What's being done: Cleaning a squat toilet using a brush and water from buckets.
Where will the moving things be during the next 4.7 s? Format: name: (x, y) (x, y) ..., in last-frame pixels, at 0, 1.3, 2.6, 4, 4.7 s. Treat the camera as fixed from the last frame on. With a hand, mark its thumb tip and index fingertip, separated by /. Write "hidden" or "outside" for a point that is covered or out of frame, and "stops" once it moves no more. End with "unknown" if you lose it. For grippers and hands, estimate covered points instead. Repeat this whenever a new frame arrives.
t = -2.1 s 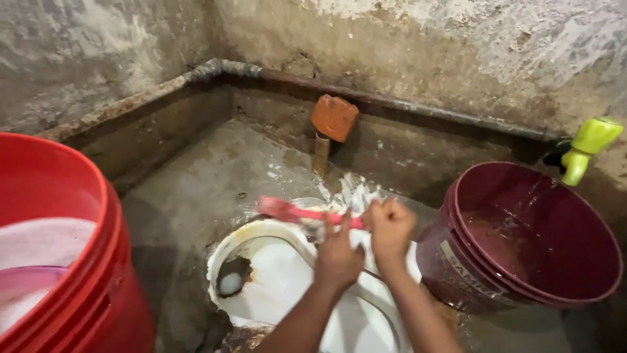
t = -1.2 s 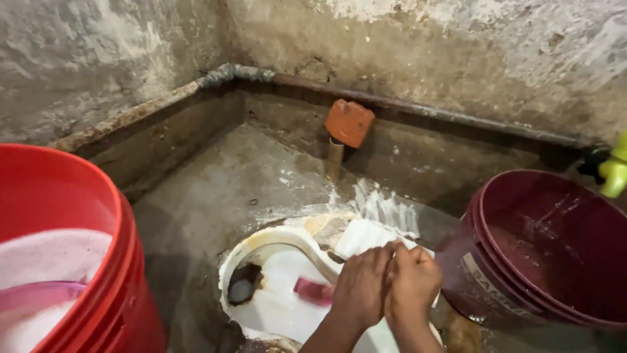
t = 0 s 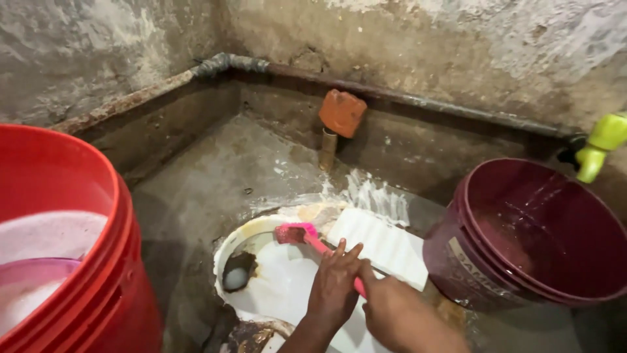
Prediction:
pink toilet brush: (325, 252) (320, 254) (313, 278) (454, 327) (440, 324)
left hand: (360, 279)/(365, 262) (344, 274)/(331, 253) (331, 301)/(325, 281) (443, 317)/(444, 302) (448, 340)/(443, 324)
right hand: (363, 291)/(364, 269) (362, 308)/(348, 288) (352, 328)/(346, 311) (513, 343)/(491, 321) (460, 320)/(465, 312)

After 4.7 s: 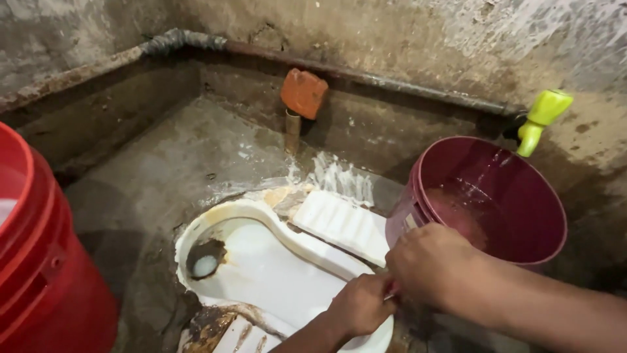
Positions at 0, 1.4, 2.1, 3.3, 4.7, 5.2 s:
pink toilet brush: (388, 290) (354, 279) (306, 280) (254, 261) (224, 266) (220, 275)
left hand: (396, 304)/(392, 291) (360, 278)/(369, 272) (315, 304)/(318, 272) (226, 292)/(244, 248) (211, 266)/(220, 265) (211, 304)/(210, 304)
right hand: (404, 285)/(409, 277) (373, 302)/(369, 296) (339, 320)/(343, 317) (316, 262)/(295, 253) (235, 290)/(232, 277) unknown

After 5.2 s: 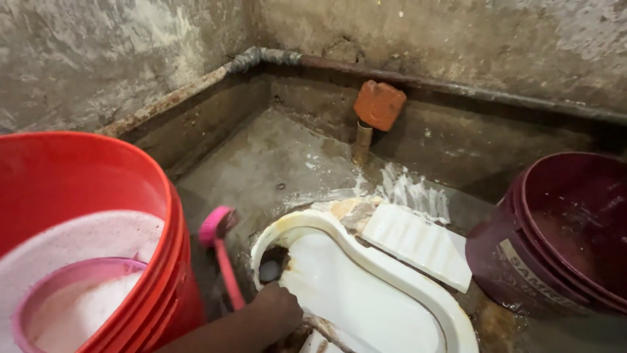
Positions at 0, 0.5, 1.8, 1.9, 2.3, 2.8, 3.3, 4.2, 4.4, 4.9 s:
pink toilet brush: (297, 296) (293, 304) (287, 285) (282, 290) (293, 290) (296, 284) (296, 282) (297, 271) (278, 296) (270, 303)
left hand: (288, 324)/(285, 323) (301, 336)/(307, 320) (268, 325)/(268, 309) (268, 328)/(267, 311) (274, 335)/(270, 310) (272, 308)/(276, 264) (268, 293)/(271, 268) (292, 290)/(294, 274) (278, 296)/(278, 289) (271, 304)/(269, 298)

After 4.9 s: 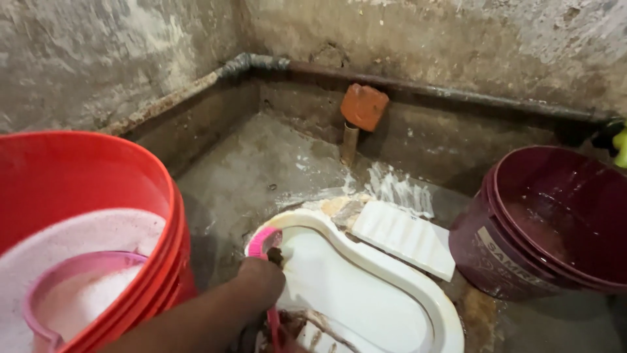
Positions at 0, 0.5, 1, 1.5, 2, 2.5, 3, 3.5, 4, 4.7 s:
pink toilet brush: (269, 289) (282, 286) (304, 278) (398, 306) (342, 295) (371, 309) (407, 328) (439, 349) (435, 338) (373, 334)
left hand: (271, 288)/(268, 284) (263, 287)/(263, 279) (270, 280)/(270, 269) (339, 304)/(351, 264) (391, 312)/(400, 297) (395, 334)/(403, 300) (429, 329)/(422, 318) (450, 341)/(440, 343) (430, 341)/(426, 337) (359, 352)/(349, 339)
right hand: (289, 325)/(286, 306) (311, 343)/(299, 312) (377, 296)/(343, 281) (497, 293)/(462, 288) (456, 302)/(409, 301) (466, 319)/(422, 312) (475, 343)/(457, 343) outside (499, 347)/(489, 345) (421, 325)/(390, 322)

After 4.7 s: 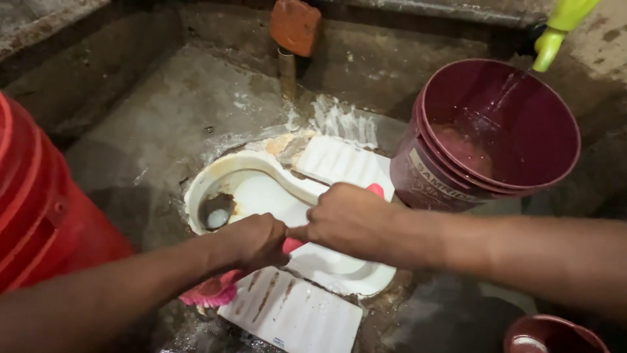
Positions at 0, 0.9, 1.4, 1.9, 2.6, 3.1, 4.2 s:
pink toilet brush: (284, 247) (199, 315) (199, 328) (215, 316) (213, 288) (207, 303) (197, 277)
left hand: (276, 266)/(270, 258) (197, 341)/(201, 325) (206, 325)/(215, 313) (217, 308)/(230, 290) (219, 336)/(223, 315) (213, 307)/(215, 306) (211, 270)/(220, 269)

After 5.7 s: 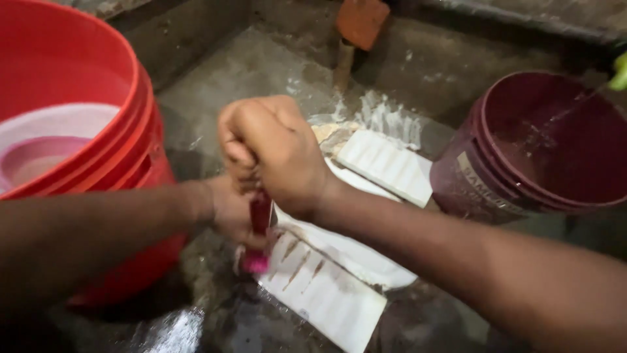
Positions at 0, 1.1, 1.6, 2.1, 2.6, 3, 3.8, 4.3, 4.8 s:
pink toilet brush: (260, 206) (274, 198) (337, 188) (379, 230) (399, 221) (351, 214) (373, 223) (350, 207) (378, 236)
left hand: (266, 238)/(264, 225) (280, 234)/(276, 220) (338, 208)/(323, 203) (333, 228)/(349, 218) (328, 247)/(343, 227) (361, 263)/(363, 224) (362, 259)/(367, 215) (341, 249)/(336, 235) (366, 234)/(387, 259)
right hand: (234, 144)/(249, 182) (258, 129)/(276, 163) (379, 170)/(375, 167) (407, 272)/(402, 257) (411, 232)/(413, 233) (389, 236)/(389, 233) (402, 257)/(400, 252) (372, 242)/(375, 240) (341, 304)/(342, 302)

